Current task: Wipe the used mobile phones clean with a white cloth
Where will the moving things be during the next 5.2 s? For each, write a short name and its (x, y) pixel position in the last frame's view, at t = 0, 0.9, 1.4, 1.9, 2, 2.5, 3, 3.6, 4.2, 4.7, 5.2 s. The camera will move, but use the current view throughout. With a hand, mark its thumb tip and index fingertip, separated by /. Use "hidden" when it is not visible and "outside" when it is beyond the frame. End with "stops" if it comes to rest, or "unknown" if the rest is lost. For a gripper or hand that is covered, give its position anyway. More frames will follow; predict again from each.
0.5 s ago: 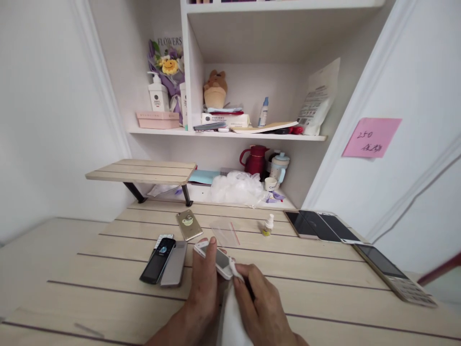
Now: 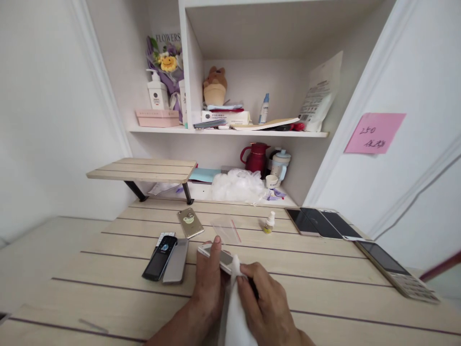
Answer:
small white smartphone: (221, 258) (223, 259) (222, 259) (220, 257) (221, 256) (219, 259) (230, 272) (230, 272) (232, 272) (224, 261) (232, 272)
white cloth: (237, 312) (235, 314) (236, 314) (238, 314) (239, 313) (235, 316) (253, 312) (253, 312) (255, 312) (236, 319) (255, 312)
left hand: (220, 239)/(224, 256) (220, 240)/(224, 255) (220, 239)/(223, 253) (219, 238)/(223, 248) (216, 237)/(221, 246) (214, 240)/(230, 247) (230, 244)/(247, 255) (230, 247)/(243, 256) (232, 247)/(250, 254) (224, 243)/(239, 250) (234, 248)/(251, 254)
right hand: (245, 280)/(235, 274) (242, 279)/(231, 269) (243, 277)/(231, 266) (244, 275)/(232, 265) (245, 272)/(233, 264) (243, 282)/(230, 270) (254, 259)/(244, 253) (254, 258)/(245, 253) (255, 259)/(246, 251) (242, 291)/(230, 277) (254, 260)/(245, 252)

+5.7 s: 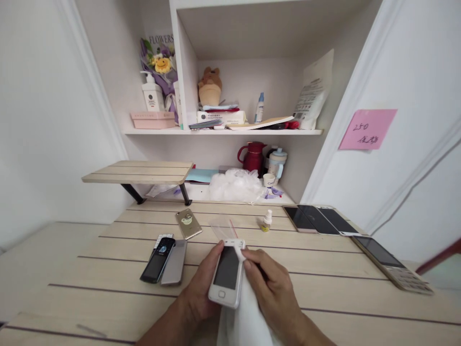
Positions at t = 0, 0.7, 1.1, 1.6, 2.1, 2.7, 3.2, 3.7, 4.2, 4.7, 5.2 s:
small white smartphone: (227, 271) (228, 267) (236, 274) (236, 274) (236, 273) (236, 273) (234, 276) (231, 276) stops
white cloth: (248, 312) (254, 311) (261, 304) (255, 310) (256, 307) (255, 307) (255, 309) (237, 327) (242, 324) (235, 328) (236, 329)
left hand: (228, 243)/(248, 253) (227, 239)/(236, 253) (235, 248)/(249, 253) (248, 257)/(261, 273) (245, 256)/(254, 276) (244, 256)/(251, 275) (246, 260)/(253, 262) unknown
right hand: (249, 265)/(240, 257) (243, 255)/(241, 259) (254, 245)/(244, 248) (253, 255)/(245, 251) (254, 250)/(246, 248) (253, 250)/(245, 249) (254, 251)/(247, 248) (237, 287)/(224, 278) (241, 278)/(229, 270) (235, 289)/(221, 279) (239, 286)/(224, 277)

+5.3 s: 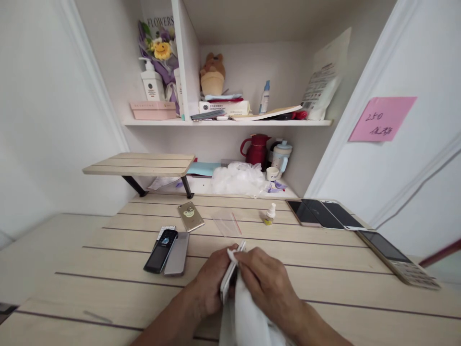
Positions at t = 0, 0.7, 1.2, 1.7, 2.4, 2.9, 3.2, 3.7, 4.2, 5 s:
small white smartphone: (230, 272) (232, 275) (233, 272) hidden hidden (233, 272) (232, 270) (237, 267) (240, 263) (231, 247)
white cloth: (249, 312) (253, 310) (254, 308) (251, 314) (255, 309) (257, 304) (256, 305) (257, 302) (255, 306) (248, 313)
right hand: (247, 266)/(233, 258) (251, 259)/(238, 251) (253, 254)/(242, 246) (247, 266)/(234, 257) (253, 250)/(243, 243) (252, 245)/(244, 242) (251, 245)/(243, 245) (255, 244)/(247, 241) (255, 245)/(247, 239) (242, 255)/(243, 270)

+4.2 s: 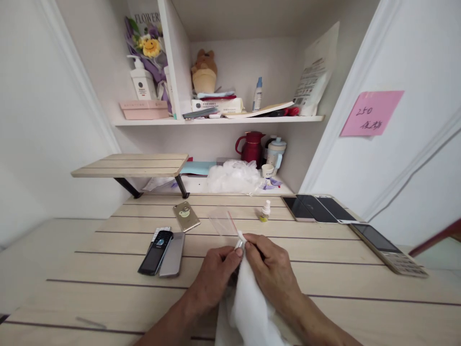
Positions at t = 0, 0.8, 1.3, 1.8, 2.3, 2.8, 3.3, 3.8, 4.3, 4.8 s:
small white smartphone: (234, 261) (225, 246) (221, 247) (217, 246) (221, 242) (234, 262) (234, 254) (231, 249) (239, 245) (237, 246)
white cloth: (249, 304) (242, 311) (241, 312) (241, 308) (249, 301) (268, 299) (257, 290) (252, 289) (254, 287) (256, 288)
left hand: (243, 250)/(246, 270) (223, 243)/(225, 258) (217, 240)/(221, 254) (209, 234)/(214, 251) (208, 232)/(217, 237) (223, 235)/(246, 256) (233, 246)/(242, 251) (231, 243)/(242, 251) (234, 246)/(241, 235) (232, 242)/(241, 237)
right hand: (249, 244)/(241, 238) (236, 254)/(237, 268) (235, 255)/(235, 267) (231, 257)/(232, 270) (238, 248)/(238, 262) (254, 248)/(255, 254) (254, 235)/(249, 231) (253, 233)/(246, 233) (252, 234)/(244, 239) (250, 236)/(244, 241)

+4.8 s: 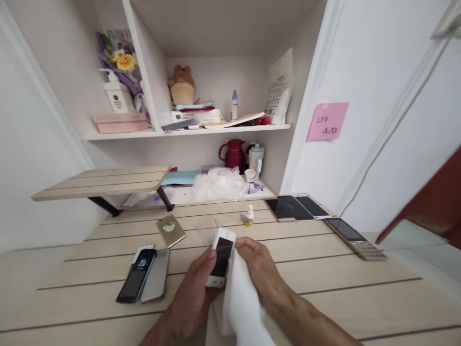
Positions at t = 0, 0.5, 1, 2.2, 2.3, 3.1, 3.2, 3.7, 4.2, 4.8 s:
small white smartphone: (221, 258) (219, 258) hidden (221, 260) (222, 259) (219, 255) (214, 253) (205, 251) (200, 261) (192, 271)
white cloth: (241, 299) (246, 291) (221, 315) (231, 307) (231, 307) (231, 306) (222, 312) (220, 320) (228, 308) (213, 330)
right hand: (233, 245)/(229, 251) (240, 236)/(234, 232) (217, 271)/(219, 282) (236, 255)/(228, 242) (237, 253)/(228, 241) (231, 251)/(225, 253) (223, 261)/(222, 271) (212, 280)/(214, 289) (222, 261)/(220, 267) (216, 286)/(210, 278)

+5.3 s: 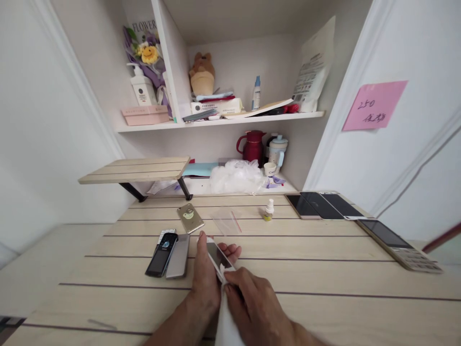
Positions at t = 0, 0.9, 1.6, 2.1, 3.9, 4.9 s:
small white smartphone: (219, 259) (214, 254) (223, 253) (221, 248) (235, 253) (237, 258)
white cloth: (228, 322) (231, 319) (235, 310) (240, 289) (252, 294) (252, 300)
left hand: (206, 233)/(216, 241) (203, 232)/(214, 233) (208, 229)/(228, 234) (207, 233)/(221, 228) (226, 256)/(232, 235) (230, 256)/(246, 249)
right hand: (233, 285)/(224, 280) (236, 278)/(228, 276) (234, 263)/(235, 272) (238, 253)/(236, 262) (256, 253)/(246, 245) (254, 253)/(243, 244)

